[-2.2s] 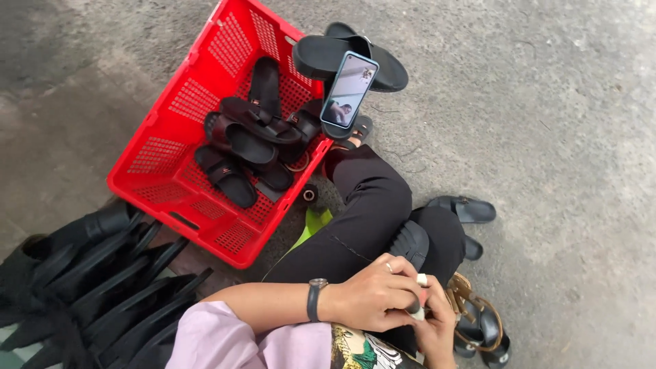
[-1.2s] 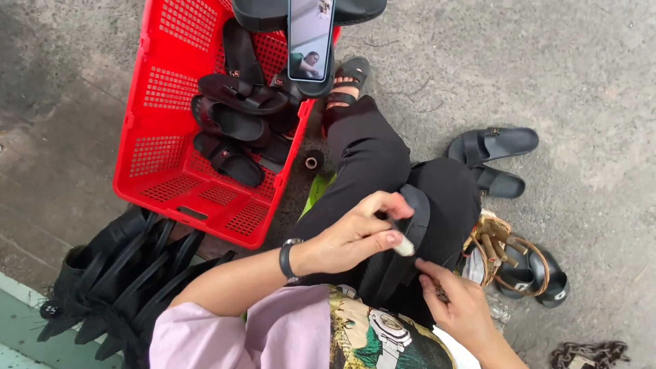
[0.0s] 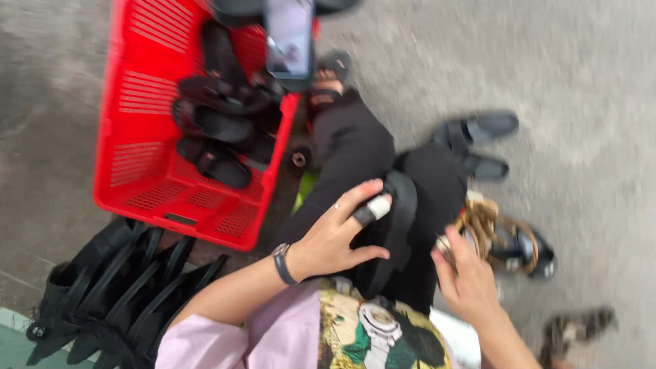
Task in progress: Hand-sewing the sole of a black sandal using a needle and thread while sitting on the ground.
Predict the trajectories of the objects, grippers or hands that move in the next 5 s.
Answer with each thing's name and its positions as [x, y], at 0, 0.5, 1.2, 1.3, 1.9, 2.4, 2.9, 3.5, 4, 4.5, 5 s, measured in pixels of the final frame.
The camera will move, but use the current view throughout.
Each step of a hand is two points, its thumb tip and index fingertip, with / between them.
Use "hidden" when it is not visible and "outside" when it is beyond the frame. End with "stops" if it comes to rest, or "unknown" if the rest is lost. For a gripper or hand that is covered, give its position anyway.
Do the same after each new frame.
black slide sandal with ridged sole: [392, 234] [400, 232] [404, 233] [404, 232] [404, 228] [400, 230] [397, 228] [407, 237] [412, 232] stops
wooden-handled sewing awl: [447, 251] [433, 243] [441, 245] [440, 245] [414, 231] [431, 242] [417, 229] [449, 249] [538, 293] [449, 275] [443, 237]
black sewing thread: hidden hidden hidden hidden hidden hidden hidden [345, 215] [354, 217] [421, 248] [381, 193]
left hand: [382, 253]/[383, 198] [403, 252]/[405, 196] [390, 252]/[406, 202] [389, 252]/[405, 202] [396, 249]/[399, 204] [394, 243]/[401, 197] [388, 244]/[373, 233] [406, 240]/[393, 238] [409, 253]/[390, 259] [410, 234]/[386, 247] [362, 143]/[353, 158]
right hand: [437, 258]/[442, 233] [434, 251]/[412, 226] [450, 260]/[420, 227] [450, 260]/[419, 226] [418, 241]/[411, 223] [433, 247]/[408, 222] [429, 240]/[408, 216] [467, 264]/[441, 234] [541, 275]/[532, 260] [436, 261]/[426, 259] [441, 245]/[425, 221]

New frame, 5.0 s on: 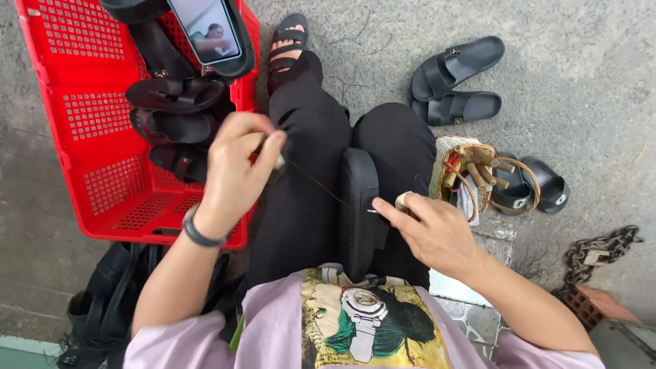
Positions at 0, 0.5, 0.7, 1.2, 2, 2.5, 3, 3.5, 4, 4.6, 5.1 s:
wooden-handled sewing awl: [398, 211] [397, 212] [376, 209] [379, 208] [388, 218] [390, 233] [416, 241] [401, 211] [375, 208] [375, 206] [401, 230]
black sewing thread: [316, 182] [284, 182] [301, 189] [341, 205] [288, 208] [369, 228] [373, 209] [331, 197] [337, 199] [344, 201] [287, 205]
left hand: [280, 134]/[278, 152] [357, 221]/[339, 194] [360, 222]/[341, 194] [338, 211]/[341, 200] [355, 236]/[350, 240] [363, 241]/[336, 219] [347, 168]/[349, 182] [299, 159]/[288, 162] [359, 221]/[334, 201] [343, 211]/[339, 190] [360, 222]/[352, 227]
right hand: [399, 219]/[376, 198] [402, 220]/[373, 198] [382, 215]/[369, 199] [374, 213]/[376, 195] [402, 234]/[390, 221] [390, 243]/[386, 221] [397, 237]/[385, 227] [407, 215]/[374, 199] [383, 215]/[367, 197] [374, 213]/[375, 194] [415, 237]/[390, 221]

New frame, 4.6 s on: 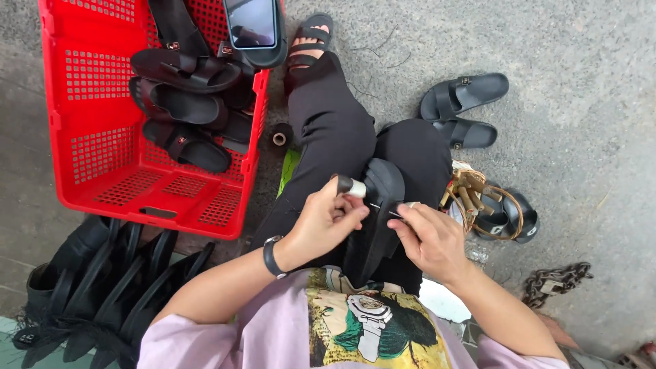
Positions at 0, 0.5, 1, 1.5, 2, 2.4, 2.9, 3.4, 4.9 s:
black slide sandal with ridged sole: [376, 221] [381, 219] [385, 219] [381, 220] [405, 224] [405, 224] [405, 224] [382, 222] [365, 240]
wooden-handled sewing awl: [398, 215] [419, 240] [411, 225] [437, 231] [419, 240] [431, 235] [424, 233] [416, 212] [388, 219]
black sewing thread: [367, 206] [313, 203] [311, 202] [398, 199] [403, 228] [404, 223] [385, 180] hidden hidden
left hand: [365, 216]/[363, 195] [389, 229]/[381, 233] [387, 229]/[368, 236] [375, 228]/[349, 207] [395, 209]/[394, 234] [379, 209]/[386, 233] [391, 109]/[396, 146] [373, 208]/[355, 191] [359, 245]/[345, 221]
right hand: [393, 222]/[400, 204] [430, 248]/[409, 230] [424, 235]/[415, 219] [430, 241]/[440, 203] [396, 243]/[402, 214] [408, 230]/[405, 224] [409, 222]/[396, 219] [418, 221]/[395, 198] [386, 230]/[390, 211]

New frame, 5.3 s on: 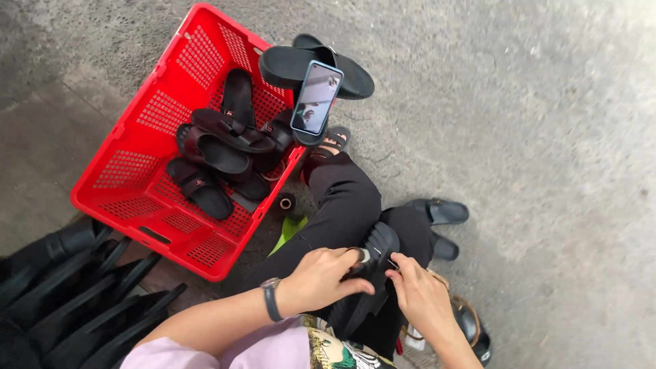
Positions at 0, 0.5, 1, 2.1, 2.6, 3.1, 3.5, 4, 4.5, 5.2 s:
black slide sandal with ridged sole: [369, 279] [357, 286] [370, 282] [403, 258] [392, 267] [399, 260] [399, 260] [394, 258] [390, 261] [387, 266]
wooden-handled sewing awl: [396, 265] [398, 267] [399, 272] [415, 266] [427, 271] [427, 282] [432, 272] [422, 255] [413, 249] [411, 254]
black sewing thread: hidden hidden hidden [354, 232] [391, 266] [413, 252] [414, 220] hidden hidden [387, 243]
left hand: [368, 288]/[351, 269] [359, 275]/[370, 265] [369, 270]/[366, 256] [407, 263]/[394, 264] [393, 272]/[373, 240] [411, 217]/[419, 228] [413, 158]/[415, 181] [392, 243]/[384, 224] [399, 252]/[390, 233] [382, 249]/[383, 230]
right hand: [392, 274]/[397, 257] [391, 274]/[399, 254] [403, 287]/[396, 263] [423, 273]/[414, 258] [431, 266]/[417, 248] [414, 275]/[410, 269] [418, 259]/[412, 257] [425, 263]/[411, 241] [417, 256]/[402, 235] [407, 260]/[414, 243]

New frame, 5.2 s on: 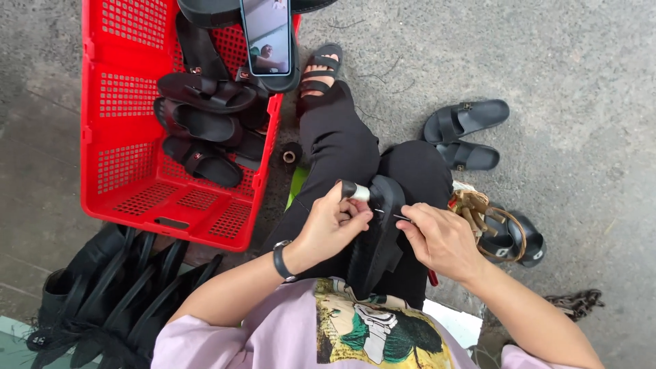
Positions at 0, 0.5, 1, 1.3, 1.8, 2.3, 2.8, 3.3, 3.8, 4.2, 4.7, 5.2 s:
black slide sandal with ridged sole: [377, 236] [380, 239] [384, 230] [382, 232] [378, 227] [378, 227] [374, 233] [369, 242] [365, 245] [365, 245] [365, 246] [378, 236]
wooden-handled sewing awl: [402, 217] [444, 233] [502, 241] [418, 243] [419, 218] [413, 217] [405, 219] [393, 221] [387, 226] [391, 224] [409, 229] [394, 268]
black sewing thread: [373, 210] [316, 205] [425, 223] [391, 223] [384, 176] [359, 194] [359, 203] [359, 212] [359, 220] [360, 219] [297, 217] hidden
left hand: [368, 217]/[367, 196] [388, 230]/[388, 221] [385, 232]/[365, 241] [380, 229]/[355, 226] [384, 110]/[396, 138] [341, 180]/[330, 175] [380, 225]/[367, 201] [365, 232]/[342, 223] [353, 231]/[350, 213] [351, 233]/[347, 213] [357, 236]/[353, 223] [375, 245]/[363, 238]
right hand: [399, 224]/[402, 205] [455, 244]/[423, 221] [489, 239]/[478, 225] [406, 236]/[399, 227] [403, 215]/[395, 219] [417, 226]/[396, 205] [414, 229]/[392, 208] [397, 236]/[394, 216] [391, 234]/[388, 222] [397, 238]/[390, 221] [413, 244]/[390, 219] [397, 279]/[379, 259]

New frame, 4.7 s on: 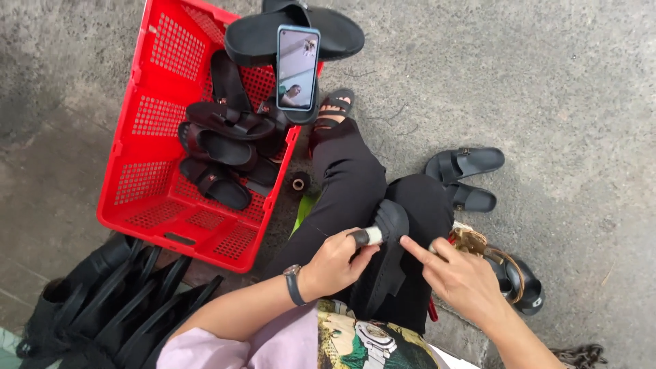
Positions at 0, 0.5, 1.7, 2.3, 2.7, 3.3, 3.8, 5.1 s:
black slide sandal with ridged sole: [383, 260] [396, 252] [396, 251] [384, 243] [378, 252] [378, 252] [382, 252] [405, 255]
wooden-handled sewing awl: [425, 249] [408, 287] [431, 250] [417, 258] [426, 261] [477, 300] [416, 263] hidden
black sewing thread: [320, 228] hidden [380, 232] [398, 238] [397, 240] [419, 257] [373, 203] [402, 234]
red-handled thread snips: [432, 310] hidden hidden hidden hidden hidden [427, 284] [425, 240]
left hand: [376, 250]/[373, 237] [392, 261]/[381, 253] [381, 241]/[361, 235] [389, 236]/[370, 228] [378, 250]/[373, 229] [331, 198]/[321, 189] [415, 250]/[395, 253] [397, 236]/[389, 233]
right hand: [428, 264]/[407, 238] [411, 298]/[394, 277] [419, 240]/[417, 238] [406, 253]/[402, 253] [413, 255]/[408, 256] [459, 287]/[457, 283] [421, 276]/[423, 280] [414, 240]/[419, 227]

